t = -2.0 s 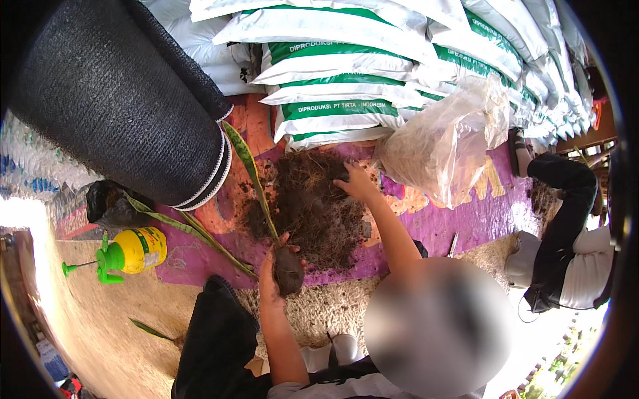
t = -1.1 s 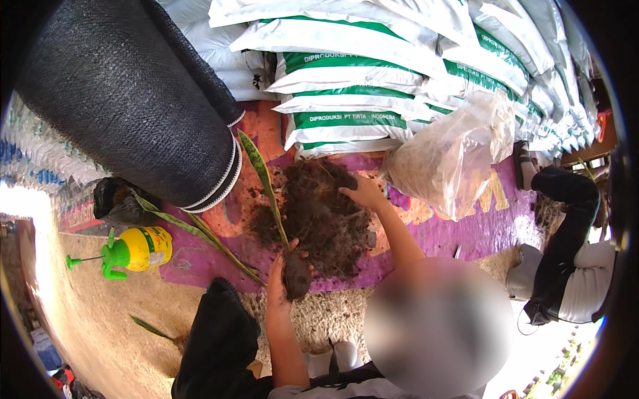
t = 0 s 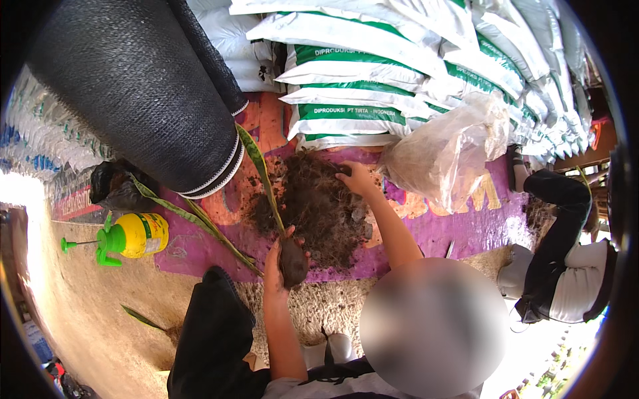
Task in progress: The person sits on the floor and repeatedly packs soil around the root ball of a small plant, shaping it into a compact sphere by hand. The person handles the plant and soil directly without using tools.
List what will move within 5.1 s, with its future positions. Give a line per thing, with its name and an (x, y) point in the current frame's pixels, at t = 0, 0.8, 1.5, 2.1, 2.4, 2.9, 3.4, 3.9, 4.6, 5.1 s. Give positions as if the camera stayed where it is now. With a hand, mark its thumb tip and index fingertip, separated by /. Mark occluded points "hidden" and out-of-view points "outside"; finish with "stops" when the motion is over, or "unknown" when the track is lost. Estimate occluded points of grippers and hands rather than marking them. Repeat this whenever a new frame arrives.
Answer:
snake plant with soil root ball: (291, 254) (278, 285) (269, 271) (267, 273) (266, 275) (271, 272) (279, 269) (277, 276) (266, 280) (275, 274)
left hand: (273, 240)/(291, 228) (255, 273)/(277, 251) (250, 254)/(267, 238) (246, 258)/(265, 242) (244, 261)/(263, 241) (252, 258)/(272, 240) (258, 253)/(276, 235) (255, 261)/(273, 243) (240, 265)/(262, 246) (254, 258)/(272, 241)
right hand: (336, 175)/(340, 163) (370, 195)/(376, 191) (303, 254)/(284, 241) (313, 246)/(299, 237) (328, 234)/(329, 214) (317, 202)/(322, 183) (330, 195)/(341, 185) (363, 198)/(349, 189) (333, 196)/(343, 178) (334, 234)/(325, 211)

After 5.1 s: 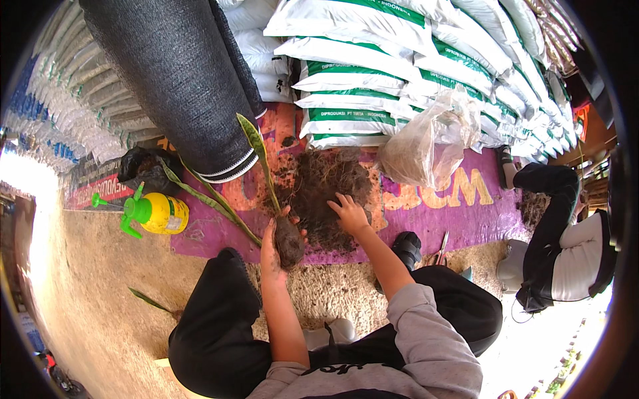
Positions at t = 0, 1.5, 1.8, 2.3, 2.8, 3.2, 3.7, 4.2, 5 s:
snake plant with soil root ball: (287, 235) (297, 230) (302, 230) (314, 233) (322, 232) (319, 230) (346, 229) (328, 244) (318, 252)
left hand: (270, 218)/(285, 207) (273, 219)/(297, 206) (268, 220)/(298, 203) (290, 221)/(314, 204) (305, 224)/(317, 206) (298, 221)/(315, 209) (307, 226)/(325, 208) (307, 230)/(329, 215) (294, 221)/(320, 214)
right hand: (337, 222)/(329, 201) (348, 162)/(343, 138) (297, 261)/(300, 216) (316, 263)/(313, 225) (328, 252)/(335, 216) (372, 248)/(375, 212) (339, 241)/(355, 211) (331, 273)/(344, 227) (349, 280)/(325, 233)

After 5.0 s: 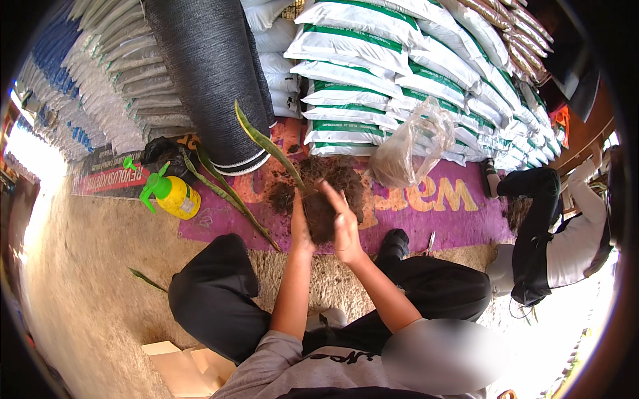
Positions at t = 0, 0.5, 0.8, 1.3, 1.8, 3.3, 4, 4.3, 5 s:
snake plant with soil root ball: (316, 208) (315, 205) (318, 208) (307, 209) (323, 203) (300, 205) (307, 200) (332, 187) (307, 201)
left hand: (298, 189)/(319, 185) (305, 192)/(322, 184) (300, 195)/(317, 194) (294, 196)/(314, 191) (291, 194)/(314, 186) (287, 197)/(304, 190) (282, 198)/(301, 188) (290, 192)/(300, 181) (285, 199)/(304, 189)
right hand: (340, 215)/(322, 188) (319, 214)/(330, 177) (355, 203)/(369, 164) (300, 232)/(303, 201) (320, 208)/(335, 185) (303, 217)/(311, 185) (303, 211)/(316, 181) (326, 192)/(337, 172) (312, 205)/(313, 186)

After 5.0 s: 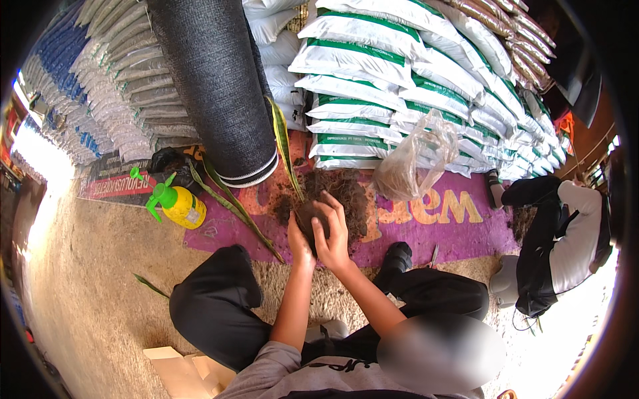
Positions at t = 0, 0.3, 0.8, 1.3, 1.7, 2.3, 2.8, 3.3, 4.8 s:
snake plant with soil root ball: (310, 215) (319, 213) (310, 214) (316, 218) (316, 215) (320, 216) (319, 217) (305, 221) (324, 216)
left hand: (289, 213)/(308, 203) (277, 210)/(300, 199) (283, 209)/(306, 197) (299, 210)/(315, 202) (302, 212)/(320, 207) (296, 210)/(315, 201) (302, 210)/(317, 204) (286, 211)/(301, 206) (306, 214)/(325, 207)
right hand: (315, 220)/(316, 201) (307, 227)/(319, 203) (308, 229)/(317, 208) (315, 232)/(326, 203) (313, 226)/(320, 196) (320, 219)/(324, 203) (331, 216)/(335, 189) (303, 246)/(311, 208) (325, 225)/(336, 200)

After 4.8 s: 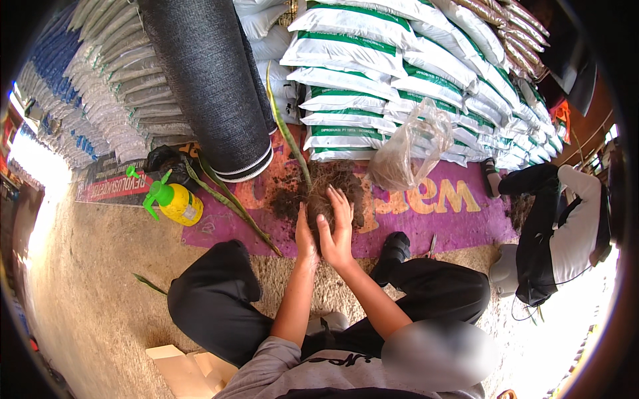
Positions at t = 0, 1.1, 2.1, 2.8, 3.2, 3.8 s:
snake plant with soil root ball: (318, 206) (310, 207) (305, 209) (325, 196) (299, 212) (297, 218)
left hand: (300, 206)/(319, 197) (298, 205)/(315, 196) (288, 206)/(307, 195) (280, 202)/(293, 191) (275, 206)/(295, 190) (278, 205)/(296, 196)
right hand: (319, 215)/(330, 190) (302, 213)/(323, 173) (308, 215)/(308, 194) (317, 208)/(331, 183) (289, 230)/(307, 192) (286, 238)/(293, 204)

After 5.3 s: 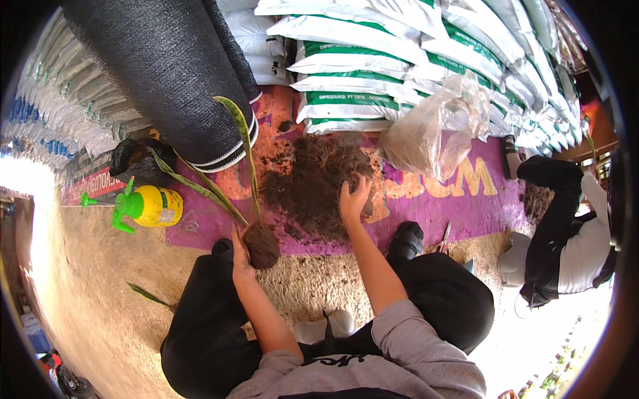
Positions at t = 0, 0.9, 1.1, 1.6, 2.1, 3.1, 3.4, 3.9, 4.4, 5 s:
snake plant with soil root ball: (261, 240) (286, 234) (283, 236) (285, 236) (291, 232) (299, 227) (306, 222) (298, 231) (306, 213) (321, 210)
small dark soil clump: hidden hidden hidden hidden hidden (365, 183) (380, 156) (384, 100) (367, 169) (319, 193)
left hand: (231, 220)/(257, 220) (260, 218)/(290, 211) (257, 221)/(286, 214) (262, 217)/(288, 208) (269, 213)/(295, 206) (274, 208)/(300, 201) (278, 208)/(306, 201) (266, 219)/(292, 208) (272, 203)/(289, 190) (293, 204)/(310, 187)
right hand: (348, 183)/(356, 174) (346, 162)/(360, 153) (349, 166)/(359, 156) (362, 142)/(364, 142) (364, 174)/(375, 162) (363, 193)/(367, 174) (372, 170)/(378, 150) (372, 129)/(377, 94) (362, 206)/(351, 154) (314, 210)/(313, 179)

